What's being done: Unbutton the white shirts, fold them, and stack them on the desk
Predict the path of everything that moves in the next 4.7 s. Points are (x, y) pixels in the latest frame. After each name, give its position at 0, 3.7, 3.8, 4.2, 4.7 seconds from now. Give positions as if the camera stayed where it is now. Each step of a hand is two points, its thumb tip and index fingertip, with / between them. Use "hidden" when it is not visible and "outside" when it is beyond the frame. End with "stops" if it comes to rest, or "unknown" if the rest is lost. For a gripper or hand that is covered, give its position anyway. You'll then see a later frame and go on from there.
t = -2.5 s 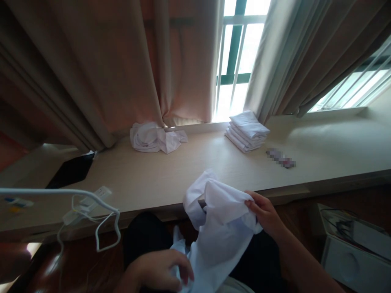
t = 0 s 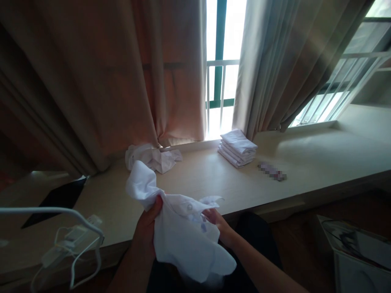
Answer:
white button-up shirt: (183, 230) hidden hidden (176, 236) (185, 242)

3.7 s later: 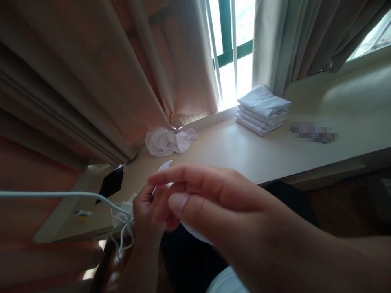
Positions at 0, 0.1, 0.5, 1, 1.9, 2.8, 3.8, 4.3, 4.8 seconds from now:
white button-up shirt: hidden hidden (191, 217) (201, 222) (201, 222) (191, 214) (181, 196) (168, 214) (147, 182)

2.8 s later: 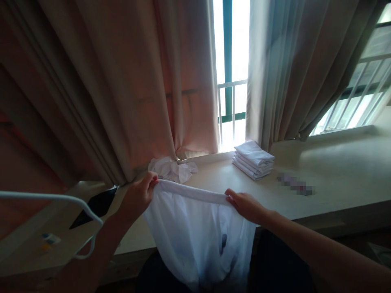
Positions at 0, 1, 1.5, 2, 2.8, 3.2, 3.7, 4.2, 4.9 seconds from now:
white button-up shirt: (199, 234) (194, 215) (179, 232) (173, 198) (199, 204) (200, 200) (199, 202) (199, 205) (201, 205)
left hand: (157, 180)/(157, 181) (141, 165)/(144, 160) (133, 188)/(137, 191) (130, 125)/(133, 126) (196, 184)/(197, 187) (200, 182)/(200, 187) (200, 181)/(200, 184) (202, 188)/(199, 189) (200, 185)/(202, 187)
right hand: (227, 197)/(227, 198) (232, 145)/(235, 151) (219, 162)/(218, 161) (203, 115)/(204, 104) (204, 181)/(206, 182) (207, 182)/(208, 185) (203, 184)/(203, 184) stops

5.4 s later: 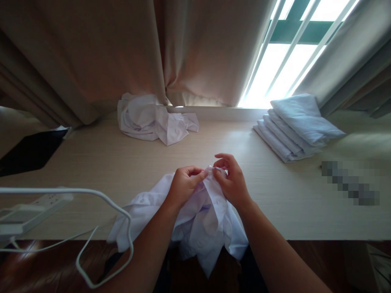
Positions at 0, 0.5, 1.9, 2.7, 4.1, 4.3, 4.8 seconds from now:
left hand: (209, 173)/(209, 174) (207, 170)/(206, 171) (206, 172)/(203, 162) (203, 174)/(204, 165) stops
right hand: (216, 170)/(216, 158) (212, 171)/(210, 168) (210, 172)/(208, 170) (209, 175)/(206, 175) stops

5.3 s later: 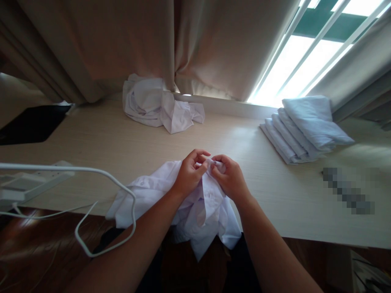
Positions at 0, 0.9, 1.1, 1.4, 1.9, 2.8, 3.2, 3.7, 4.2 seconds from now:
left hand: (210, 163)/(210, 156) (208, 161)/(207, 170) (209, 162)/(207, 173) (208, 160)/(210, 169) (214, 167)/(216, 168) (205, 160)/(207, 163) (205, 162)/(206, 165) (207, 160)/(209, 165) (207, 160)/(211, 163)
right hand: (212, 167)/(210, 164) (213, 165)/(211, 162) (213, 165)/(211, 162) (216, 163)/(214, 161) (215, 158)/(214, 160) (212, 167)/(207, 165) (212, 167)/(206, 165) (212, 163)/(210, 162) (213, 163)/(210, 162)

